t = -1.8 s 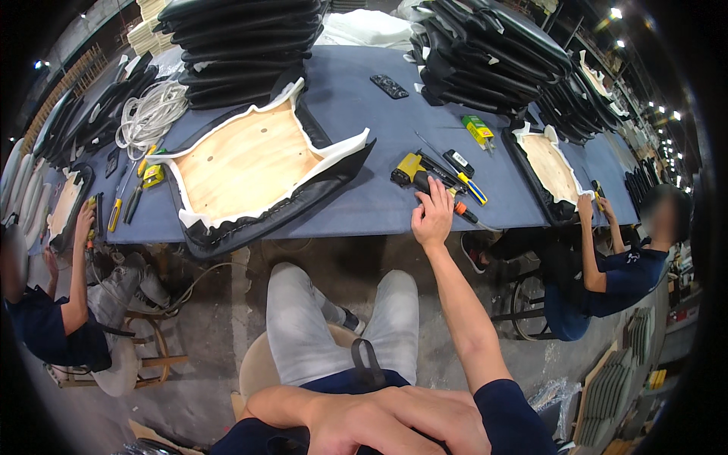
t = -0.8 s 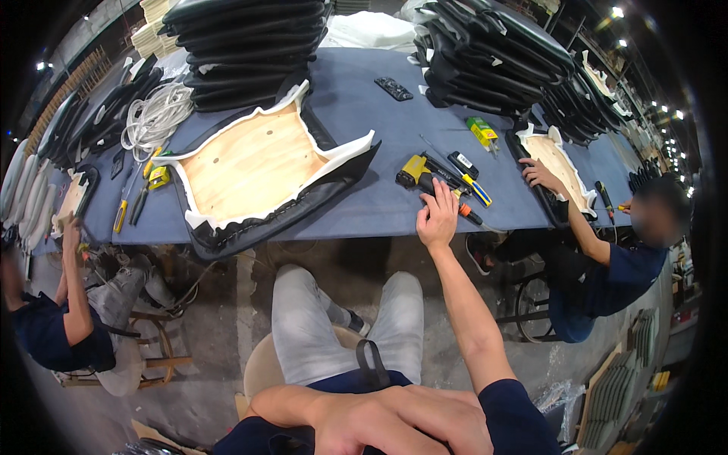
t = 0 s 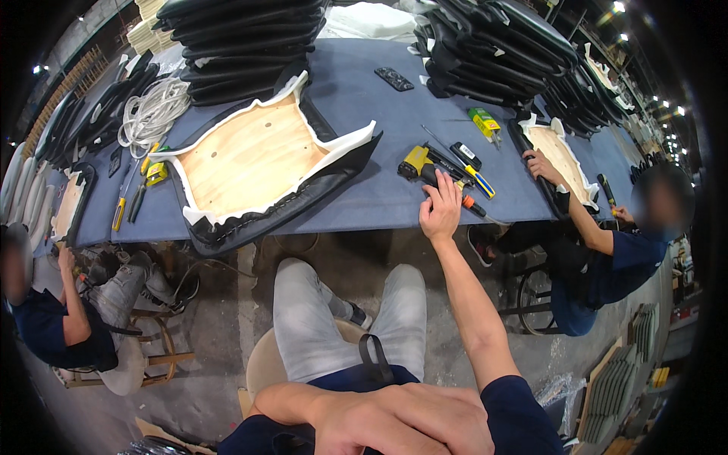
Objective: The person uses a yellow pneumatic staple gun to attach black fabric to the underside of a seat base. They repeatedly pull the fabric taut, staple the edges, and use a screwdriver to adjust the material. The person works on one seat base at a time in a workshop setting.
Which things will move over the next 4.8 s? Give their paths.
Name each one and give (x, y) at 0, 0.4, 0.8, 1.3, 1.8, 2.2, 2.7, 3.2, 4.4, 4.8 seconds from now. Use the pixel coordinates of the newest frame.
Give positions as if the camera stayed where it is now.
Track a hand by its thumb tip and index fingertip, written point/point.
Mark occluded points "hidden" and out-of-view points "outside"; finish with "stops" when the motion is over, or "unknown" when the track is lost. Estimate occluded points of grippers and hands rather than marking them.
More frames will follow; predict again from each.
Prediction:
wooden seat base with black cover and white padding: (253, 163) (253, 163) (253, 163) (247, 163) (254, 175) (246, 199) (249, 206) (250, 215) (245, 202) (261, 191)
left hand: outside outside outside/(465, 452) (349, 190)/(336, 155) (343, 226)/(331, 196) (342, 281)/(334, 260) (341, 305)/(334, 283) (319, 333)/(328, 310) (352, 274)/(342, 247) (371, 241)/(363, 228)
right hand: (430, 200)/(428, 188) (429, 199)/(426, 187) (429, 201)/(428, 188) (426, 200)/(425, 187) (429, 201)/(429, 188) (358, 286)/(348, 285) (356, 281)/(350, 296) (344, 317)/(322, 277) (368, 248)/(358, 220) (375, 222)/(355, 216)

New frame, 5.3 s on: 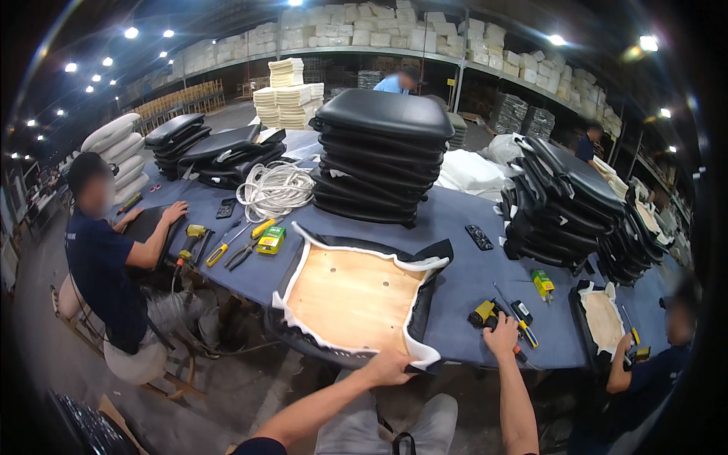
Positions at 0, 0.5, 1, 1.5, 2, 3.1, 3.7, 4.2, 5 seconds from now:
wooden seat base with black cover and white padding: (353, 300) (355, 286) (364, 289) (361, 287) (358, 288) stops
yellow pneumatic staple gun: (493, 321) (487, 322) (410, 381) (404, 382) (406, 392) (388, 376) (398, 379) (392, 359) (401, 371)
left hand: (415, 374)/(421, 363) (395, 349)/(394, 332) (386, 340)/(388, 331) (382, 325)/(383, 311) (369, 343)/(365, 332) (374, 342)/(365, 335) (378, 340)/(372, 331) (375, 336)/(372, 328) (371, 335)/(362, 329)
right hand: (489, 331)/(503, 312) (481, 330)/(483, 322) (392, 384)/(395, 380) (385, 385)/(387, 381) (387, 393)/(391, 393) (370, 381)/(378, 383) (378, 382)/(384, 381) (376, 363)/(380, 372) (386, 377)/(389, 384)

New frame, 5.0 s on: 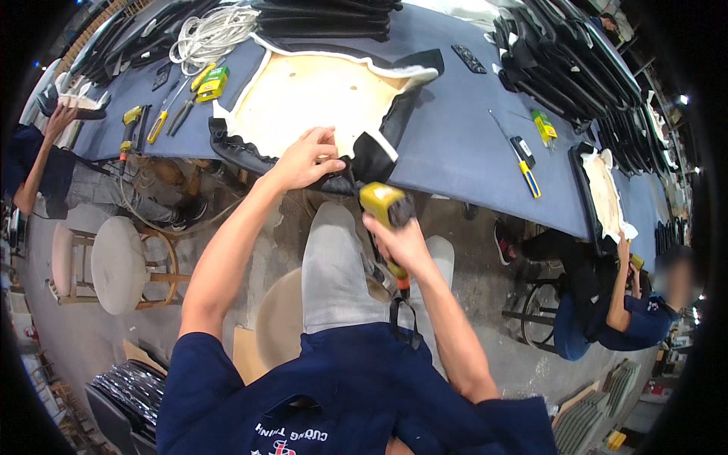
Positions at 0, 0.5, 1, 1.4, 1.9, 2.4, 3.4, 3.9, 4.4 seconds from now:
wooden seat base with black cover and white padding: (312, 107) (313, 116) (313, 110) (301, 106) (307, 106) (313, 111) (315, 110) (334, 106) (322, 106)
yellow pneumatic staple gun: (384, 214) (374, 224) (407, 226) (467, 140) (478, 154) stops
long screwdriver with yellow and blue handle: (520, 162) (520, 162) (520, 162) (520, 162) (522, 163) (428, 250) (393, 260) (410, 258) (451, 289)
left hand: (341, 167)/(330, 161) (343, 174)/(336, 170) (344, 174)/(331, 159) (337, 178)/(333, 149) (349, 185)/(342, 139) (349, 176)/(336, 149) (347, 184)/(334, 147) (355, 188)/(353, 142) (328, 194)/(328, 159)
right hand: (366, 223)/(371, 231) (355, 231)/(365, 226) (385, 229)/(389, 224) (456, 148)/(478, 129) (525, 185)/(534, 170) (447, 278)/(438, 254) (401, 278)/(398, 265) (415, 272)/(408, 275) (453, 305)/(461, 303)

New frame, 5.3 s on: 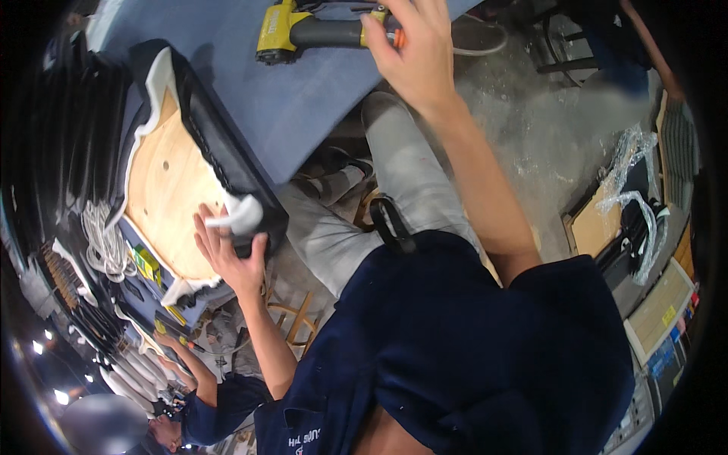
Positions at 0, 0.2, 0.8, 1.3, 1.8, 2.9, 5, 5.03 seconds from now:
wooden seat base with black cover and white padding: (179, 193) (178, 207) (177, 213) (155, 193) (162, 233) (174, 218) (162, 232) (160, 237)
yellow pneumatic staple gun: (307, 28) (307, 28) (307, 28) (315, 24) (303, 26) (288, 226) (298, 256) (312, 258)
left hand: (266, 232)/(224, 210) (256, 219)/(222, 209) (267, 223)/(227, 210) (235, 204)/(209, 194) (228, 250)/(206, 232) (242, 227)/(227, 220) (231, 256)/(224, 242) (227, 262)/(219, 248)
right hand: (374, 21)/outside (431, 94)/(436, 68) (424, 134)/(410, 128) (344, 41)/(328, 10) (330, 31)/outside (302, 246)/(301, 224) (322, 263)/(290, 242) (331, 265)/(301, 241)

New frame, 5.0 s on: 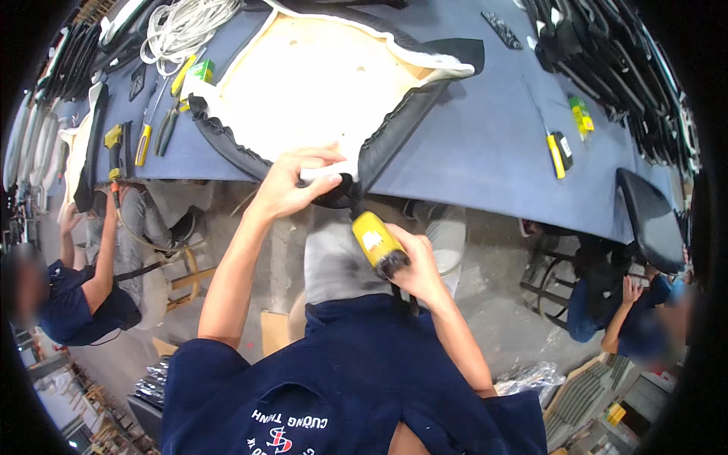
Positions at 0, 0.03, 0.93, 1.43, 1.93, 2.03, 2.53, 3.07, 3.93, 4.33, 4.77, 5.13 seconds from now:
wooden seat base with black cover and white padding: (316, 93) (314, 94) (312, 111) (306, 102) (315, 104) (317, 105) (305, 111) (310, 103) (299, 97) (305, 93) (329, 146) (328, 148)
yellow pneumatic staple gun: (377, 241) (383, 253) (369, 240) (383, 258) (377, 241) (373, 227) (383, 248) (363, 224) (371, 202) (406, 206) (520, 167) (496, 162)
left hand: (337, 182)/(339, 167) (332, 183)/(333, 165) (344, 180)/(344, 168) (335, 182)/(336, 157) (342, 174)/(321, 171) (343, 175)/(323, 171) (339, 174)/(323, 166) (329, 170)/(320, 173) (334, 170)/(322, 166) (332, 181)/(327, 178) (324, 255)/(320, 243) (249, 221)/(242, 207)
right hand: (375, 262)/(375, 226) (379, 270)/(381, 234) (363, 254)/(366, 233) (378, 272)/(380, 237) (367, 256)/(372, 230) (364, 246)/(368, 227) (387, 268)/(384, 238) (364, 245)/(366, 218) (367, 222)/(377, 201) (390, 220)/(404, 198) (505, 163)/(531, 142) (492, 176)/(495, 169)

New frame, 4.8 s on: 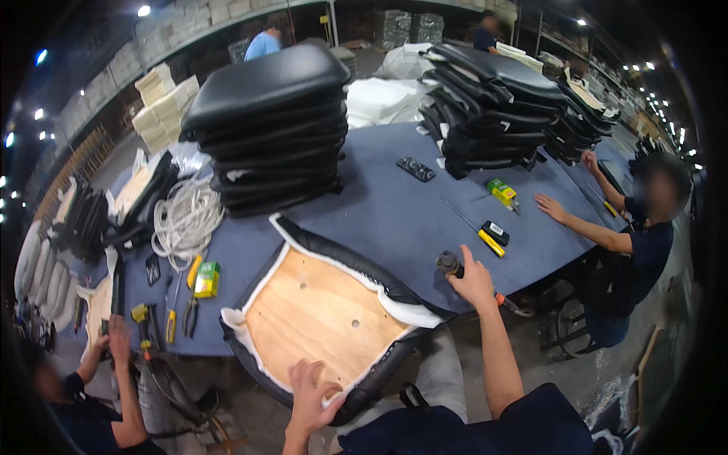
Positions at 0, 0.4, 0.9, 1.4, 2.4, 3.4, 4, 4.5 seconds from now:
wooden seat base with black cover and white padding: (318, 321) (318, 323) (316, 285) (312, 295) (320, 292) (319, 295) (319, 290) (321, 289)
yellow pneumatic staple gun: (462, 273) (439, 282) (435, 284) (435, 284) (435, 284) (441, 281) (428, 357) (425, 351)
left hand: (338, 397)/(333, 389) (272, 387)/(263, 379) (343, 320)/(343, 302) (402, 369)/(400, 346) (424, 338)/(418, 329) (386, 337)/(391, 326) (390, 338)/(394, 327) (374, 336)/(378, 322)
right hand: (450, 278)/(462, 250) (441, 293)/(440, 288) (432, 334)/(430, 331) (411, 354)/(422, 359) (439, 306)/(412, 300) (441, 298)/(452, 276) (431, 371)/(427, 350) (419, 366)/(421, 351)

